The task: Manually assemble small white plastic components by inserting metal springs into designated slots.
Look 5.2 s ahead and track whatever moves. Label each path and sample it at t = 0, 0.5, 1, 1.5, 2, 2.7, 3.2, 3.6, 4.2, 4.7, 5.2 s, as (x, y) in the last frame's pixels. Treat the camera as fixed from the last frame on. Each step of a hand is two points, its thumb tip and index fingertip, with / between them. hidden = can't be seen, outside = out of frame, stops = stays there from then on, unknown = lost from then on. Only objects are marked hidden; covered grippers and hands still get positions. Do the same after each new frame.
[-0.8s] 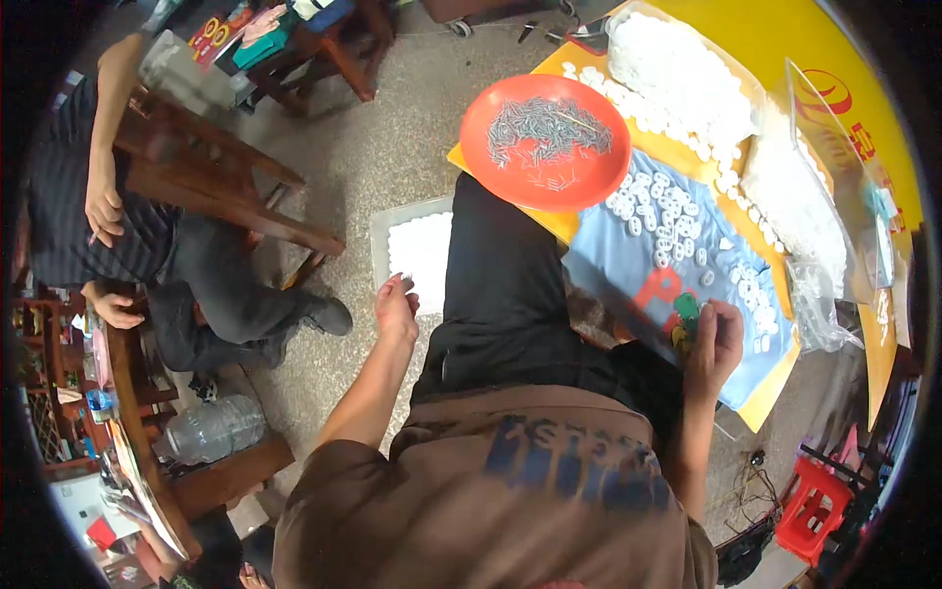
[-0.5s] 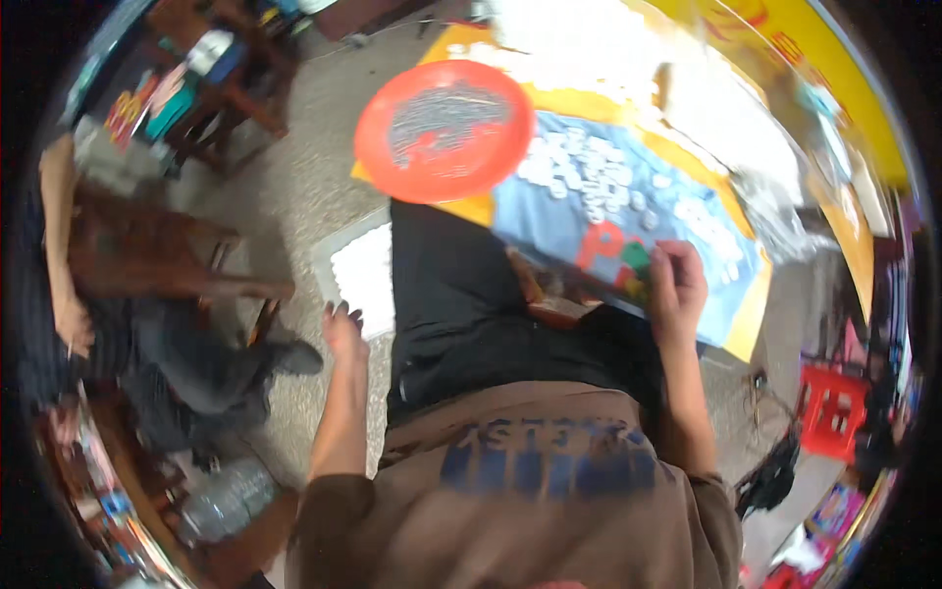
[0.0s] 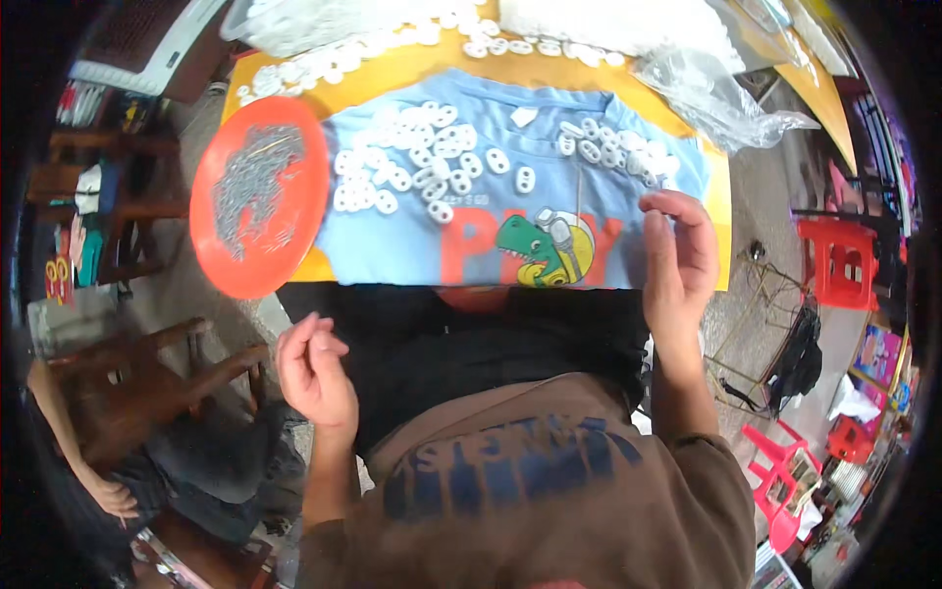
white oval plastic cord-lock piece: hidden hidden (604, 161) (604, 161) (616, 165) (626, 224) (558, 267) (426, 275) hidden hidden hidden
white oval two-hole plastic shell: hidden (590, 153) (589, 163) (583, 172) (583, 172) (583, 172) (583, 172) (583, 172) hidden hidden hidden
left hand: (321, 337)/(315, 319) (558, 215)/(570, 194) (567, 186)/(579, 163) (561, 158)/(569, 136) (607, 175)/(621, 156) (613, 214)/(614, 208) (554, 284)/(550, 259) (419, 287)/(409, 265) (437, 268)/(432, 246) (459, 278)/(456, 232) (468, 267)/(476, 231)
right hand: (650, 218)/(651, 206) (656, 233)/(663, 223) (643, 243)/(652, 228) (633, 257)/(647, 232) (631, 256)/(646, 233) (652, 248)/(669, 221) (575, 271)/(586, 238) (550, 248)/(549, 227) (436, 183)/(415, 162) (299, 203)/(308, 186) (308, 201)/(314, 191)

